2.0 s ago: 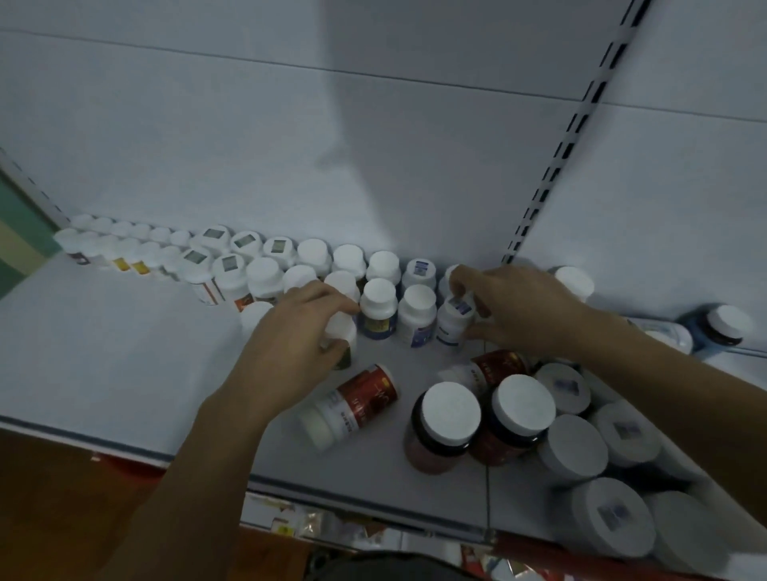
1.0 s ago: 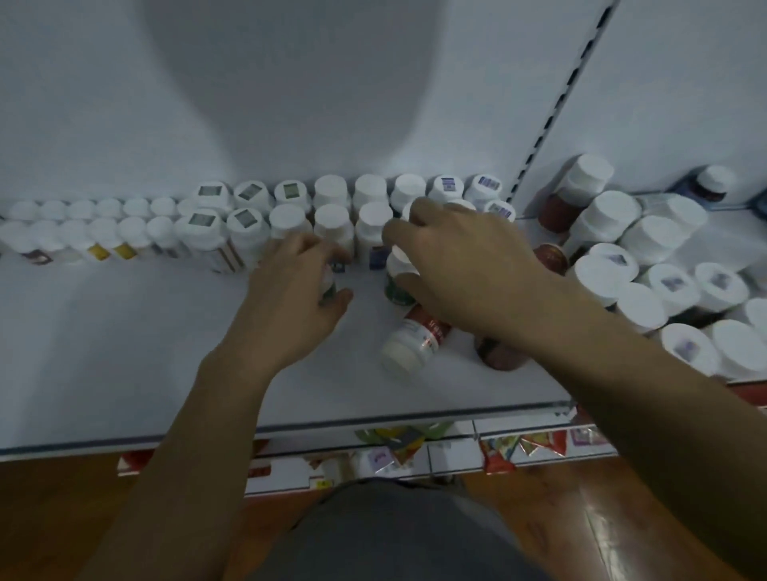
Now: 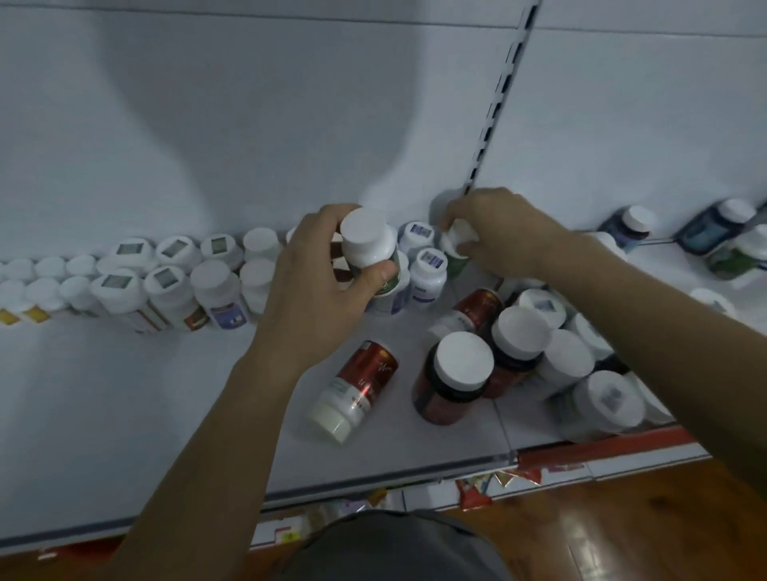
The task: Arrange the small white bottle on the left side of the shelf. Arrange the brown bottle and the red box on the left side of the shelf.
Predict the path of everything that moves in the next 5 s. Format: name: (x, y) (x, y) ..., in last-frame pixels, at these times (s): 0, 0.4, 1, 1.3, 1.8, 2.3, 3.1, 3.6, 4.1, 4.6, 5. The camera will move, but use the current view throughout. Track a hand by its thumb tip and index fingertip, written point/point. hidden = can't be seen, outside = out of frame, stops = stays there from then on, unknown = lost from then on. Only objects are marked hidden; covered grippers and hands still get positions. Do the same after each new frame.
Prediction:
small white bottle with green label: (370, 248) (434, 220) (470, 260) (464, 270) stops
white bottle with red label and cream cap: (356, 389) (356, 389) (356, 389) (356, 389) (356, 389) (356, 389) (356, 389) (362, 377) (484, 262) outside (728, 231)
white bottle with red label: (470, 314) (470, 314) (470, 314) (470, 314) (470, 314) (470, 314) (470, 314) (505, 288) (553, 253) outside outside
dark red jar with white lid: (453, 377) (453, 377) (453, 377) (453, 377) (453, 377) (482, 404) (608, 368) (608, 352) stops
dark red jar with white lid: (514, 347) (514, 347) (514, 347) (514, 347) (514, 347) (544, 345) (654, 317) stops
white jar with plain lid: (561, 362) (561, 362) (561, 362) (561, 362) (561, 362) (590, 344) (698, 325) (689, 320) stops
white jar with sticker on lid: (603, 405) (603, 405) (603, 405) (603, 405) (603, 405) (626, 373) (740, 349) (735, 337) stops
white jar with sticker on lid: (596, 333) (596, 333) (596, 333) (596, 333) hidden hidden (710, 289) (701, 289) stops
left hand: (388, 263)/(366, 219) (446, 239)/(402, 157) (437, 280)/(432, 254) (426, 277)/(428, 258) (538, 326)/(521, 285) (567, 347)/(573, 297) (711, 319)/(660, 273) (382, 418)/(346, 350) (493, 270)/(472, 236) outside (743, 236)/(744, 217)
right hand: (469, 247)/(447, 225) (462, 207)/(453, 169) (466, 265)/(464, 246) (472, 278)/(460, 254) (569, 285)/(563, 268) (586, 357)/(600, 312) outside/(722, 269) (481, 342)/(460, 326) (560, 260)/(559, 197) outside outside

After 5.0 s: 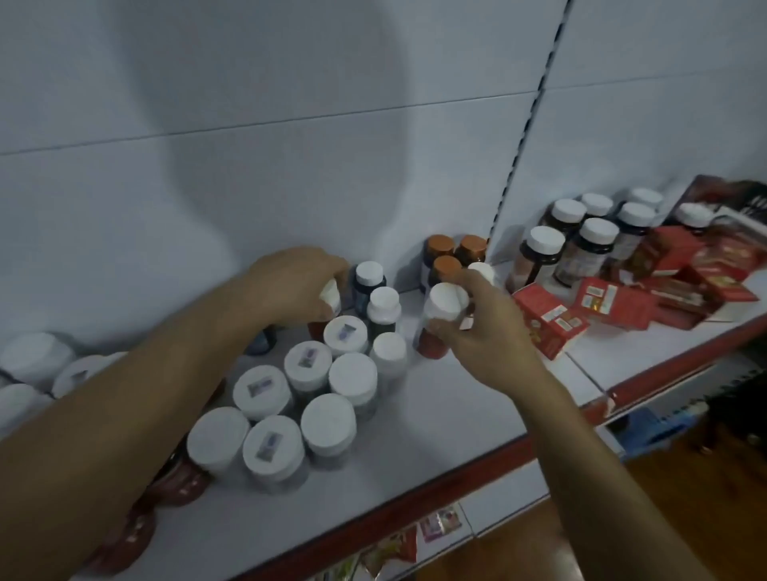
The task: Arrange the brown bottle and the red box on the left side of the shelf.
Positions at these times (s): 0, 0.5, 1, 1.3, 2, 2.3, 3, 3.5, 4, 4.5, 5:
white bottle with red label and cream cap: (325, 307) (331, 300) (336, 294) stops
white bottle with red label: (441, 319) (421, 320) stops
small white bottle with green label: (383, 309) (385, 307) (256, 251) outside outside (48, 454) (56, 421) (49, 417) (27, 420) stops
small white bottle with green label: (481, 277) (474, 289) (390, 227) (45, 280) (67, 345) (14, 383) (35, 373) stops
white-capped bottle with red label: (17, 365) (17, 365) (17, 365) (17, 365) (17, 365) (17, 365) (17, 365) (17, 365) (92, 346) (155, 331) (185, 320)
white-capped bottle with red label: outside outside outside outside outside outside (35, 402) (108, 381) (113, 386) (118, 392) (118, 392)
left hand: (333, 311)/(340, 288) (385, 310)/(395, 293) (247, 211)/(233, 218) outside outside (14, 469)/(16, 423) (8, 423)/(22, 386) (10, 431)/(12, 401) (98, 359)/(128, 342) (136, 342)/(150, 312) (147, 323)/(174, 315)
right hand: (435, 322)/(441, 286) (471, 282)/(482, 261) (394, 209)/(395, 158) (21, 270)/outside (36, 358)/(31, 334) outside (31, 406)/(35, 371) (119, 384)/(80, 348) (230, 352)/(222, 339) (183, 315)/(188, 299) (205, 337)/(198, 325)

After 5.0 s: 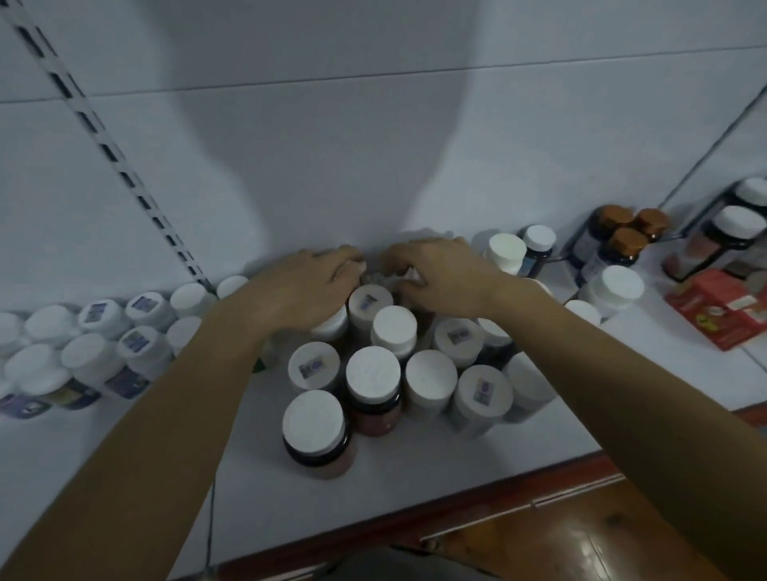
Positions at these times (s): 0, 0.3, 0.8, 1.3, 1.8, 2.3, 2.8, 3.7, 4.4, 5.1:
dark red jar with white lid: (318, 432) (318, 432) (318, 432) (351, 422) (442, 374) (443, 356) stops
dark red jar with white lid: (374, 388) (374, 388) (374, 388) (388, 376) (484, 339) (502, 338) stops
white jar with plain lid: (429, 382) (429, 382) (429, 382) (443, 379) (537, 379) stops
white jar with sticker on lid: (458, 340) (458, 340) (458, 340) (462, 333) (521, 311) (542, 314) stops
small white bottle with sticker on cap: (314, 368) (314, 368) (353, 348) (388, 331) (419, 315) hidden hidden (411, 313) stops
small dark bottle with blue label: (426, 265) (426, 265) (426, 265) (426, 265) (426, 265) (426, 265) (388, 264) (314, 262) (286, 298) (286, 298)
small brown bottle with white cap and blue label: (536, 248) (536, 248) (536, 248) (536, 248) (536, 248) hidden hidden (201, 290) (190, 285) (297, 328)
white-capped bottle with red label: (371, 264) (387, 259) (431, 250) stops
white-capped bottle with red label: (327, 323) (336, 320) (351, 313) (369, 306) (397, 270) stops
left hand: (353, 262)/(364, 258) (387, 275)/(390, 253) (438, 255)/(433, 241) (393, 415)/(387, 333) (455, 315)/(446, 295) (522, 232)/(496, 224) (540, 234)/(518, 227) (149, 265)/(167, 252) (157, 261)/(172, 233) (237, 346)/(244, 307)
right hand: (400, 282)/(386, 271) (452, 286)/(451, 264) (489, 314)/(489, 303) (467, 341)/(469, 330) (536, 302)/(535, 297) (581, 216)/(594, 219) (573, 229)/(599, 213) (330, 256)/(297, 236) (262, 304)/(249, 232) (281, 356)/(298, 308)

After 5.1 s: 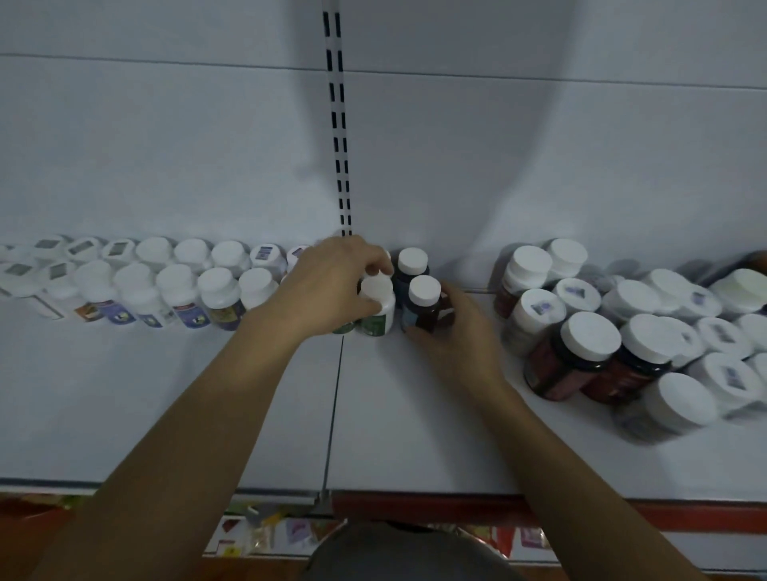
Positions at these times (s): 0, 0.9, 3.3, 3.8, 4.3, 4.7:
white bottle with blue and red label: hidden hidden (706, 377) (644, 232) (441, 256) (454, 269)
white bottle with printed label and cap sticker: hidden hidden (636, 255) (599, 277) stops
left hand: (376, 305)/(388, 273) (498, 229)/(493, 217) (642, 281)/(691, 259) (564, 248)/(572, 230) (299, 249)/(317, 245) (301, 241)/(319, 236)
right hand: (404, 326)/(424, 287) (585, 257)/(582, 219) outside outside (463, 242)/(448, 222) (456, 259)/(441, 234)

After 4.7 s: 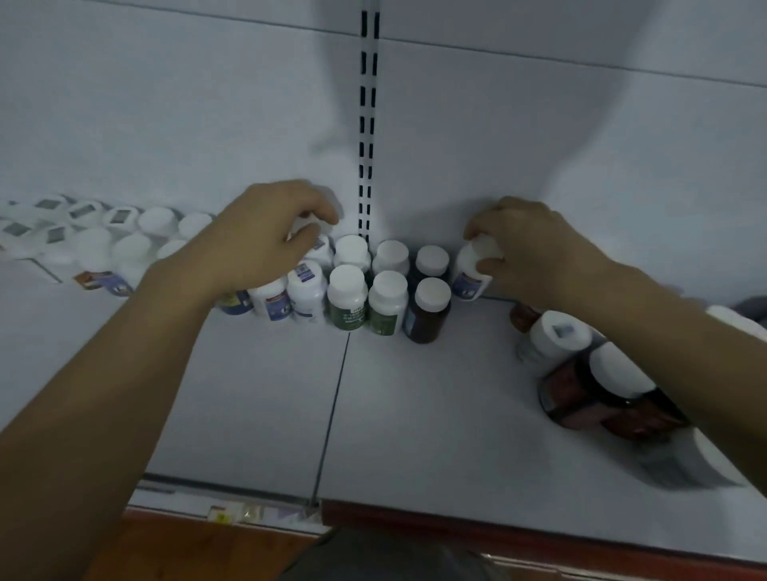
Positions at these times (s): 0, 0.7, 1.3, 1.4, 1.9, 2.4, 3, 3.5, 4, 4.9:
small white bottle with green label: (352, 253) (352, 253) (401, 253) (404, 252) (399, 258) stops
small white bottle with green label: (348, 297) (348, 297) (379, 308) (382, 307) (390, 305) stops
small white bottle with green label: (387, 302) (383, 312) (406, 308) (410, 307) (429, 304) (427, 310) stops
small white bottle with green label: (391, 258) hidden hidden hidden (444, 263) (435, 265) stops
small brown bottle with white cap and blue label: (428, 309) (418, 331) hidden hidden hidden (463, 312) (465, 314) (468, 281) (484, 282) (484, 282)
white bottle with blue and red label: (475, 268) (286, 219) (330, 277) (336, 280) (343, 297) (340, 292) (340, 292) hidden hidden hidden
left hand: (314, 229)/(334, 224) (310, 242)/(296, 170) (349, 298)/(347, 231) (351, 303)/(354, 237) (343, 324)/(356, 260) (354, 312)/(349, 244) (365, 316)/(356, 247) (420, 314)/(426, 267) (511, 295)/(515, 246) outside
right hand: (481, 263)/(467, 233) (358, 259)/(361, 232) (381, 295)/(373, 265) (385, 295)/(376, 262) (421, 320)/(449, 265) (442, 314)/(466, 250) (454, 324)/(455, 264) (468, 297)/(482, 246) (624, 283)/(607, 252) outside

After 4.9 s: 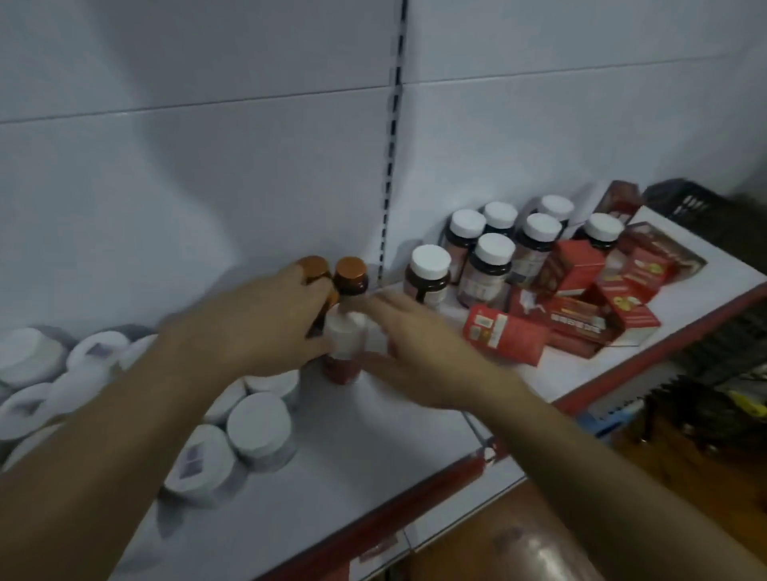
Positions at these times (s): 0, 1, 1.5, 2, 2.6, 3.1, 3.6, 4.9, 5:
white bottle with red label: (344, 343) (355, 331) (37, 388) (240, 292) (225, 314) stops
white bottle with sticker on cap: hidden hidden (206, 350) (206, 350) (208, 340) outside outside outside outside
white bottle with plain cap: hidden hidden (246, 376) (246, 376) (267, 375) outside outside outside outside
small red box: hidden (442, 333) (426, 347) (426, 347) (426, 347) hidden hidden hidden hidden
left hand: (339, 337)/(332, 306) (365, 311)/(357, 289) (14, 320)/(27, 310) (257, 290)/(254, 262) (233, 353)/(221, 335) outside outside outside outside
right hand: (358, 357)/(346, 302) (427, 344)/(416, 306) (235, 353)/(224, 334) (279, 393)/(257, 376) (292, 387)/(234, 353) outside outside (2, 448)/outside (6, 449)/outside

